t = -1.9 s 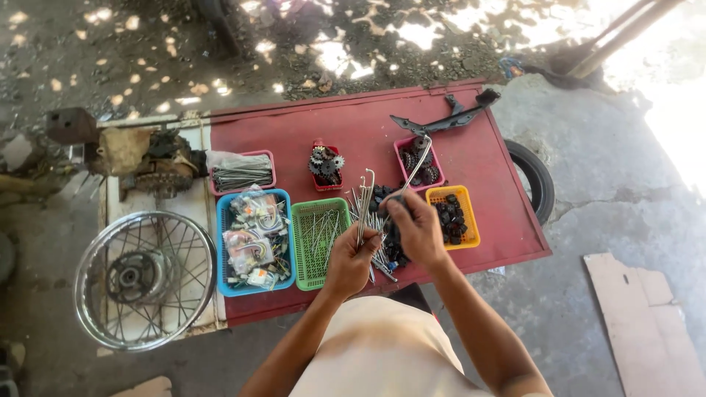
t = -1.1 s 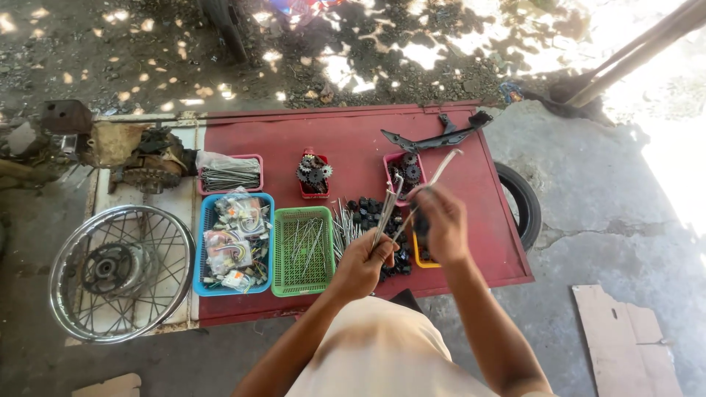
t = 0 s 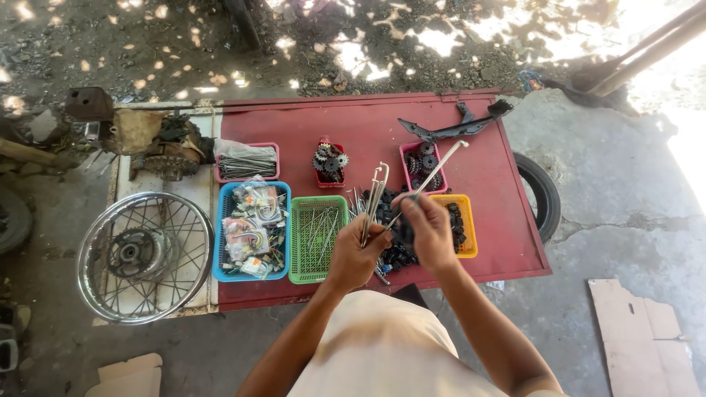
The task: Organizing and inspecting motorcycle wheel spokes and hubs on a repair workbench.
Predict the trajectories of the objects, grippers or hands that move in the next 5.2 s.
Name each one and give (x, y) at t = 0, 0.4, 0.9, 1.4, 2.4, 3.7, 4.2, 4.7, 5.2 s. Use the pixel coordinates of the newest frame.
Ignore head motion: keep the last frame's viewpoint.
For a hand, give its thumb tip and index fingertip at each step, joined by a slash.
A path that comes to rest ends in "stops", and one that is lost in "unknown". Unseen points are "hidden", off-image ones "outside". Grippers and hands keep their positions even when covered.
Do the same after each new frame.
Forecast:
dark wiping rag: (405, 218) (435, 200) (440, 194) (467, 195) (382, 237) (443, 217) (480, 223) (452, 244) (423, 237)
bunch of metal spokes: (373, 202) (372, 216) (376, 213) (396, 223) (355, 212) (394, 234) (439, 231) (414, 230) (381, 225)
single metal spoke: (424, 184) (415, 207) (422, 201) (436, 210) (399, 191) (433, 218) (478, 208) (455, 204) (420, 203)
left hand: (390, 236)/(386, 237) (384, 251)/(381, 251) (389, 245)/(386, 248) (402, 253)/(406, 267) (373, 252)/(376, 248) (401, 267)/(405, 269) (455, 261)/(459, 267) (444, 267)/(440, 267) (422, 264)/(407, 259)
right hand: (406, 200)/(395, 204) (447, 172)/(432, 176) (446, 169)/(430, 173) (470, 170)/(453, 178) (385, 217)/(376, 224) (447, 194)/(434, 198) (477, 205)/(465, 210) (447, 233)/(439, 237) (413, 224)/(404, 228)

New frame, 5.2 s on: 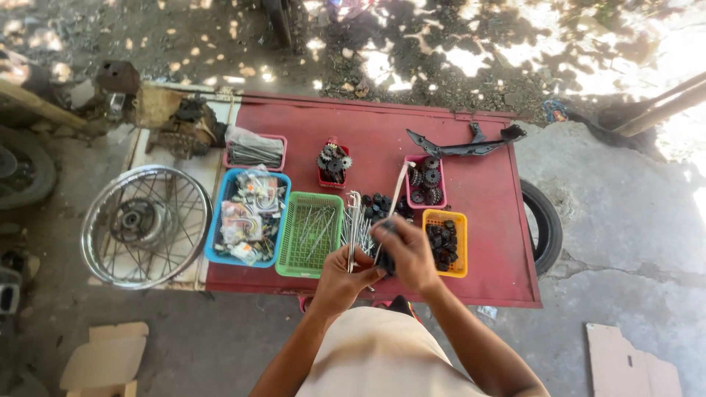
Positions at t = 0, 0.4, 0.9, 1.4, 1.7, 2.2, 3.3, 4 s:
dark wiping rag: (385, 245) (385, 218) (351, 235) (344, 244) (408, 216) (428, 222) (385, 209) (348, 245)
bunch of metal spokes: (353, 229) (338, 240) (329, 233) (323, 214) (358, 231) (389, 228) (347, 219) (334, 219)
single metal spoke: (392, 212) (372, 229) (359, 220) (366, 203) (395, 223) (426, 202) (385, 199) (369, 212)
left hand: (387, 274)/(375, 267) (348, 273)/(349, 274) (335, 266)/(336, 270) (346, 253)/(338, 251) (369, 264)/(368, 263) (412, 261)/(409, 259) (371, 260)/(364, 253) (347, 264)/(341, 255)
right hand: (376, 230)/(369, 233) (386, 203)/(374, 203) (344, 223)/(338, 223) (337, 233)/(332, 234) (410, 197)/(399, 196) (419, 213)/(411, 215) (379, 194)/(370, 198) (347, 233)/(340, 235)

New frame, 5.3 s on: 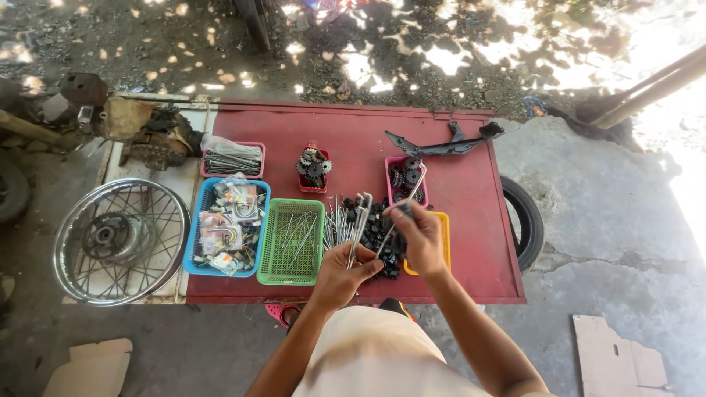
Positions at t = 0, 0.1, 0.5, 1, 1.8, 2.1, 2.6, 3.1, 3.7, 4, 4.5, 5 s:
dark wiping rag: (399, 225) (385, 242) (386, 205) (312, 235) (344, 216) (385, 201) (406, 203) (350, 235) (319, 250) (319, 242) (329, 287) (330, 258)
bunch of metal spokes: (359, 229) (351, 226) (338, 240) (290, 213) (315, 217) (340, 220) (359, 225) (321, 220) (293, 223) (297, 230) (296, 260) (309, 247)
single metal spoke: (400, 212) (397, 209) (369, 218) (331, 198) (354, 201) (377, 206) (391, 210) (363, 206) (324, 202) (324, 200) (325, 269) hidden
left hand: (381, 269)/(376, 264) (380, 262)/(374, 258) (347, 268)/(353, 266) (310, 258)/(305, 249) (328, 253)/(327, 248) (356, 260)/(353, 252) (367, 257)/(373, 259) (344, 261)/(336, 255) (307, 257)/(308, 257) (304, 247)/(307, 257) (294, 273)/(305, 276) (305, 263)/(312, 275)
right hand: (395, 214)/(386, 217) (380, 232)/(371, 237) (384, 189)/(371, 193) (304, 228)/(300, 229) (339, 207)/(334, 206) (384, 182)/(372, 186) (401, 184)/(392, 187) (339, 229)/(335, 227) (318, 245)/(314, 226) (304, 238)/(304, 241) (320, 291)/(323, 297) (316, 250)/(320, 253)

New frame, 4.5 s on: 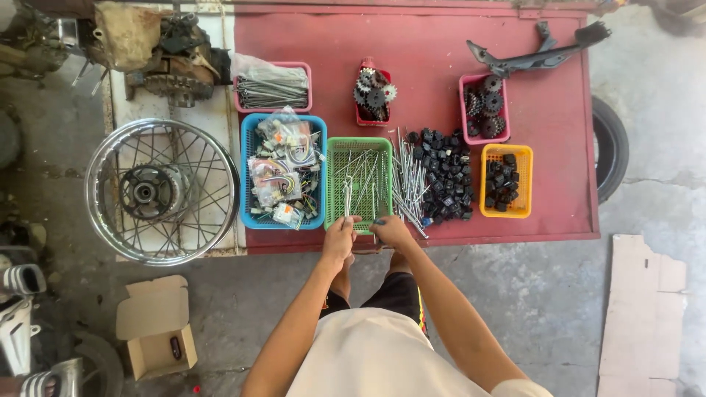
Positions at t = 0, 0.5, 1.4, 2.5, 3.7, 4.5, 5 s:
dark wiping rag: (379, 224) (399, 210) (470, 208) (512, 183) (518, 230) (506, 215) (432, 234)
bunch of metal spokes: (347, 202) (375, 199) (463, 184) (427, 205) (468, 204) (440, 207) (404, 201)
single metal spoke: hidden hidden (498, 177) (490, 188) (545, 186) (515, 188) (473, 188)
left hand: (349, 219)/(360, 220) (373, 217)/(382, 232) (462, 210)/(470, 218) (435, 235)/(435, 244) (486, 240)/(482, 240) (452, 242)/(455, 246) (430, 255)/(421, 241)
right hand: (371, 228)/(374, 234) (384, 201)/(385, 201) (479, 196)/(462, 181) (530, 154)/(509, 157) (514, 218)/(502, 215) (515, 194)/(496, 191) (434, 224)/(422, 222)

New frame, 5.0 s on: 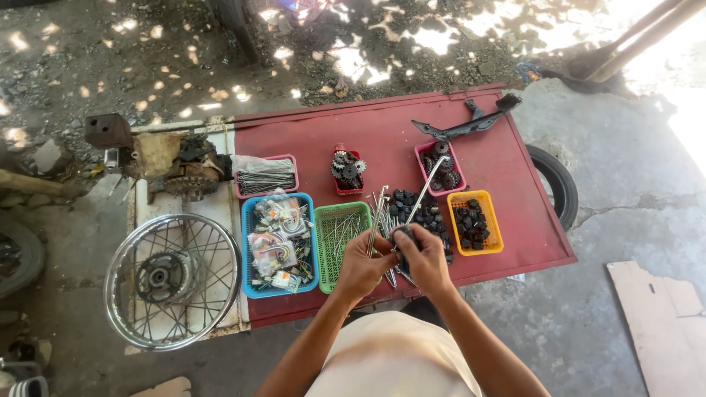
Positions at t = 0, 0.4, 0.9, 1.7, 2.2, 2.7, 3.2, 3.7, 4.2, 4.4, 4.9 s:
dark wiping rag: (403, 243) (459, 207) (466, 211) (451, 209) (388, 245) (431, 212) (462, 212) (433, 243) (418, 220) (388, 245) (417, 221)
bunch of metal spokes: (375, 222) (404, 234) (427, 213) (402, 224) (365, 227) (375, 235) (408, 226) (404, 224) (369, 228) (361, 222) (380, 228)
single metal spoke: (419, 201) (441, 217) (467, 187) (442, 205) (397, 197) (418, 217) (451, 207) (447, 200) (419, 209) (401, 200) (419, 203)
left hand: (405, 258)/(396, 250) (410, 263)/(413, 260) (446, 243)/(444, 240) (424, 256)/(417, 255) (384, 258)/(382, 256) (395, 265)/(392, 260) (432, 256)/(425, 252) (433, 255)/(425, 249) (400, 263)/(388, 260) (388, 255)/(377, 251) (392, 250)/(398, 252)
right hand: (402, 234)/(394, 236) (465, 187)/(456, 189) (461, 199)/(453, 201) (447, 196)/(438, 198) (380, 237)/(374, 238) (431, 195)/(423, 198) (459, 195)/(450, 196) (426, 232)/(420, 234) (416, 201)/(408, 202) (380, 236)/(376, 239) (413, 207)/(407, 209)

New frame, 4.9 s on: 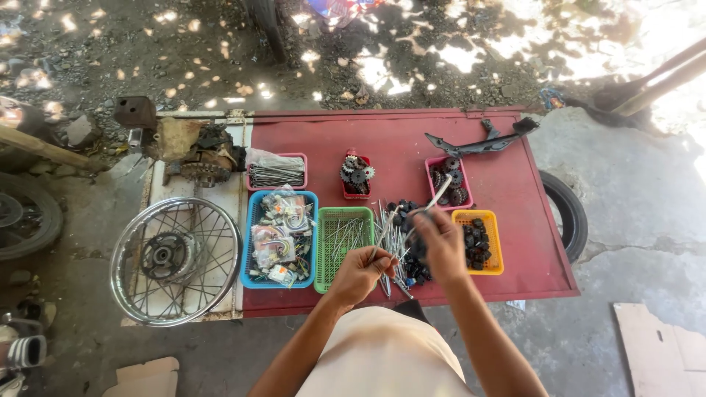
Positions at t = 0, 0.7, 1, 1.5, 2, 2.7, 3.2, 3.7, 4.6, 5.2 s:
dark wiping rag: (418, 234) (459, 230) (422, 249) (385, 248) (432, 221) (456, 222) (423, 229) (381, 250) (426, 227) (399, 253)
bunch of metal spokes: (382, 237) (409, 234) (391, 235) (374, 232) (366, 236) (407, 245) (380, 245) (365, 230) (383, 242) (370, 234)
single metal spoke: (422, 217) (453, 220) (431, 216) (399, 206) (413, 231) (441, 232) (419, 223) (399, 212) (423, 221) (406, 211)
left hand: (391, 260)/(396, 263) (432, 270)/(426, 263) (416, 269)/(405, 262) (379, 259)/(385, 260) (387, 273)/(379, 268) (416, 274)/(420, 276) (401, 270)/(397, 270) (368, 254)/(377, 259) (404, 271)/(401, 268) (400, 269)/(390, 263)
right hand: (416, 220)/(411, 221) (456, 212)/(449, 216) (413, 237)/(411, 238) (380, 240)/(377, 241) (433, 200)/(426, 209) (457, 199)/(449, 203) (419, 211)/(417, 218) (374, 240)/(374, 245) (420, 211)/(417, 217) (390, 244)/(388, 251)

